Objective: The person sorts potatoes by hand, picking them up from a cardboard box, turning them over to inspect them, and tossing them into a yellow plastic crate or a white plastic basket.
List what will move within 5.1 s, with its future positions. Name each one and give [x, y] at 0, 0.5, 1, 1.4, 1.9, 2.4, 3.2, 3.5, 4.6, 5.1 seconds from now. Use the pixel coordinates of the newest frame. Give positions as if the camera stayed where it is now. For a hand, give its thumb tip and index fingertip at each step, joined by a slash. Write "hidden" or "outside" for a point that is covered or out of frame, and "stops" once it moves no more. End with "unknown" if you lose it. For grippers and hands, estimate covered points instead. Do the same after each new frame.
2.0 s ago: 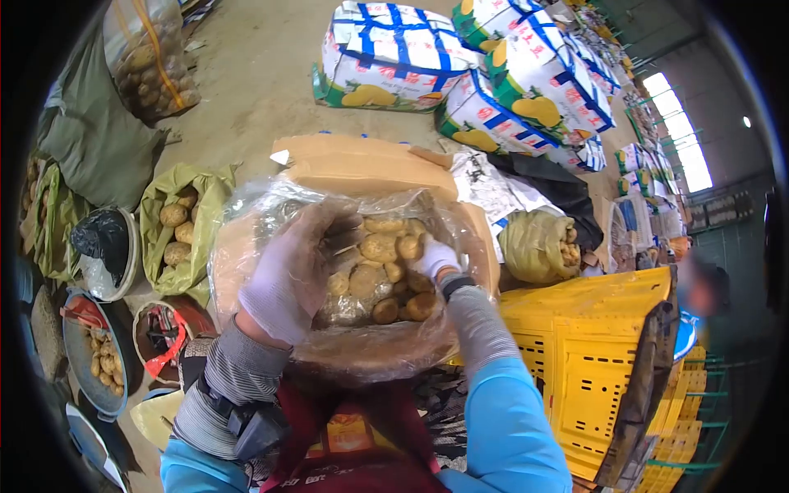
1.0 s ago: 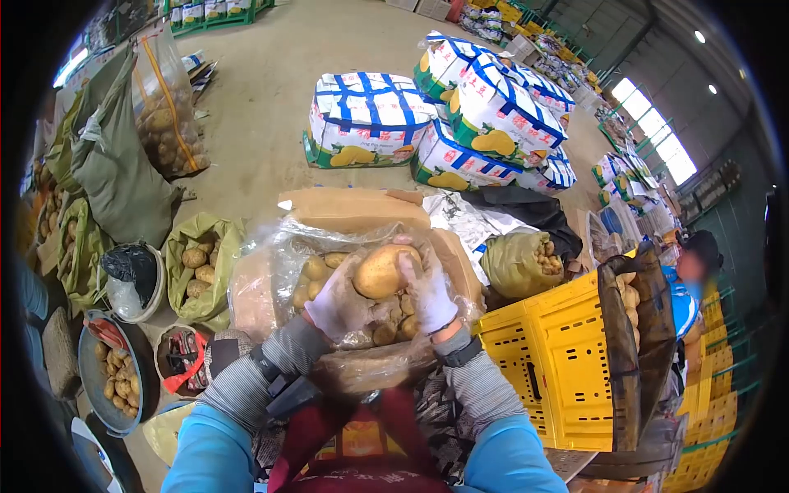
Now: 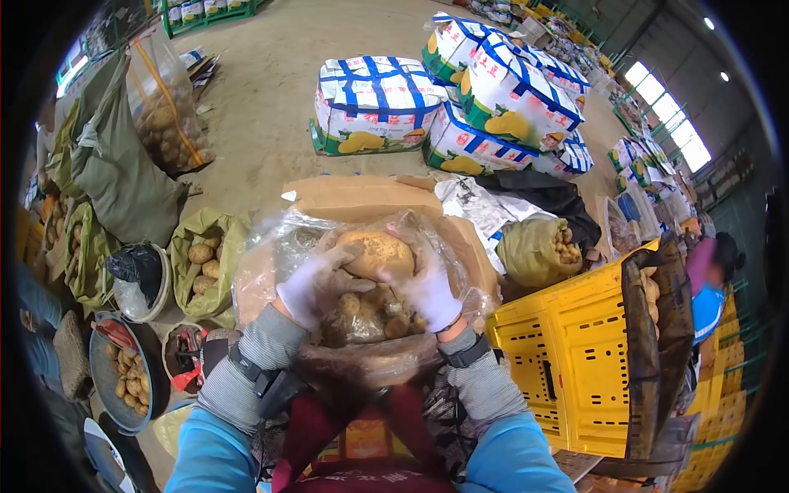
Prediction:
large oval potato: [375, 254] [429, 249] [683, 374] hidden hidden hidden hidden hidden hidden hidden
left hand: [358, 252]/[363, 231] [333, 225]/[356, 206] [306, 227]/[331, 212] [277, 208]/[302, 198] [276, 206]/[305, 203] [292, 205]/[317, 203] [319, 212]/[330, 208] [318, 226]/[315, 206] [311, 225]/[316, 212] [340, 238]/[334, 226]
right hand: [390, 261]/[395, 226] [464, 267]/[449, 238] [660, 310]/[658, 299] [381, 294]/[390, 291] [415, 257]/[417, 244] [401, 259]/[415, 250] unknown

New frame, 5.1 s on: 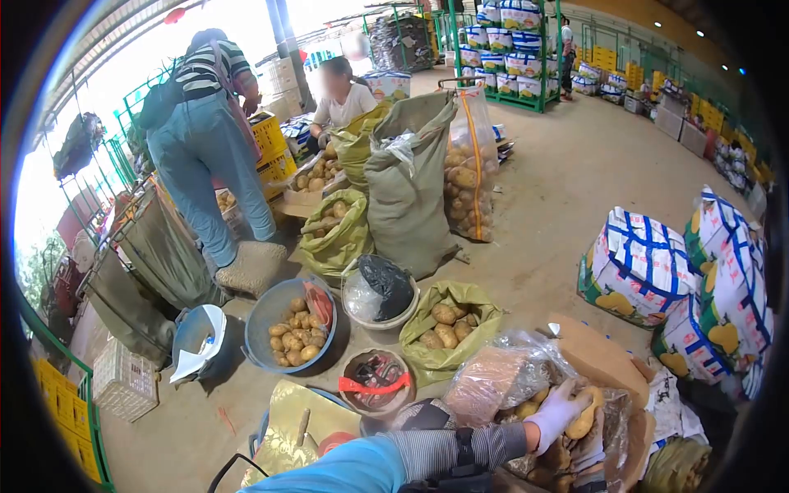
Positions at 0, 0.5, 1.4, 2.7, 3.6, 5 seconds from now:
large oblong potato: [583, 412] [576, 436] [611, 437] [602, 442] [612, 421] hidden
left hand: [590, 398]/[587, 383] [586, 430]/[592, 420] [607, 417]/[615, 432] [617, 419]/[614, 430] [603, 398]/[604, 409] [587, 372]/[596, 378]
right hand: [593, 408]/[578, 400] [578, 433]/[591, 409] [612, 437]/[644, 414] [629, 427]/[621, 422] [632, 430]/[621, 415] [564, 448]/[574, 437]

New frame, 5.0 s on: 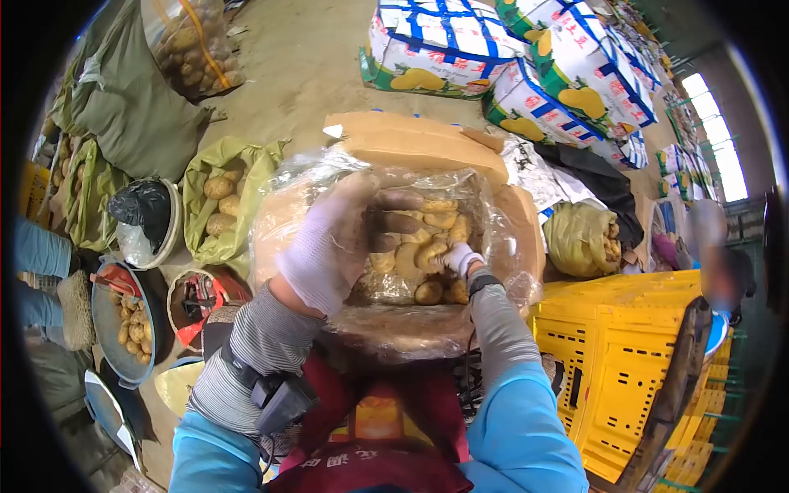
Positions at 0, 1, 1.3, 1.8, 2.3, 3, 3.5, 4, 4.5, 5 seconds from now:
large dirt-speckled potato: [432, 255] [476, 252] [461, 248] [461, 261] [456, 257] [452, 231] [453, 241] [463, 241] [548, 260] hidden
left hand: [371, 179]/[397, 180] [467, 290]/[484, 226] [481, 266]/[472, 226] [441, 225]/[457, 230] [440, 223]/[446, 227] [461, 233]/[438, 195] [445, 226]/[431, 203] [449, 219]/[442, 196] [443, 214]/[442, 202] [363, 196]/[384, 175]
right hand: [432, 258]/[436, 240] [510, 217]/[496, 215] [481, 234]/[480, 234] [497, 242]/[487, 231] [471, 247]/[478, 224] [462, 245]/[475, 215] [440, 270]/[481, 217] [471, 261]/[473, 216] [557, 304]/[545, 254] [699, 339]/[701, 329]

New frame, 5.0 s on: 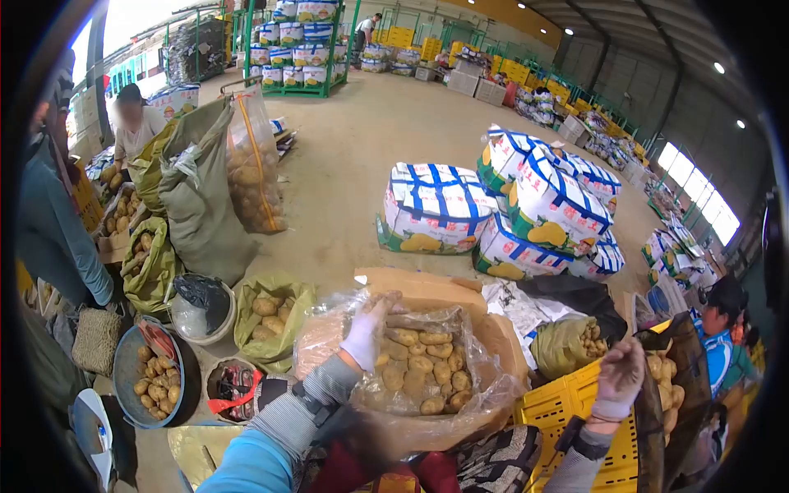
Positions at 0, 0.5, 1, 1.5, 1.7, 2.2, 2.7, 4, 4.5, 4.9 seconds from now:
rough brown potato: hidden [416, 360] [416, 353] [450, 342] [445, 338] [446, 329] [450, 331] hidden hidden hidden
left hand: [388, 300]/[397, 294] [354, 277]/[370, 275] [385, 287]/[395, 287] [448, 359]/[448, 329] [450, 355]/[451, 329] [448, 348]/[442, 307] [433, 348]/[448, 315] [408, 339]/[408, 315] [410, 325]/[404, 297] [402, 320]/[398, 292]
right hand: [637, 348]/[634, 341] [414, 366]/[421, 356] [420, 350]/[420, 341] [450, 340]/[462, 325] [462, 327]/[461, 325] [461, 327]/[465, 318] [461, 330]/[458, 316] unknown

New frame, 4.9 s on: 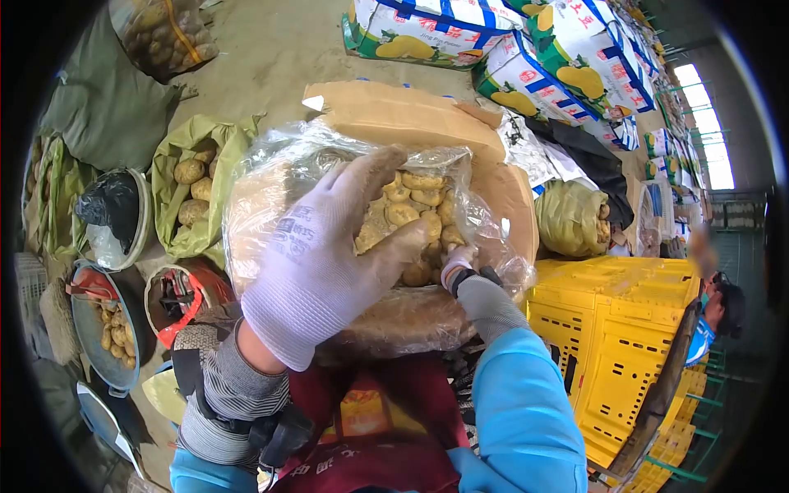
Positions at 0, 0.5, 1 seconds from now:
round yellow potato: hidden [451, 244] [475, 246]
left hand: [403, 231]/[392, 157] [433, 262]/[424, 211] [467, 229]/[487, 230]
right hand: [451, 262]/[453, 255] [444, 275]/[463, 216] [495, 236]/[505, 197]

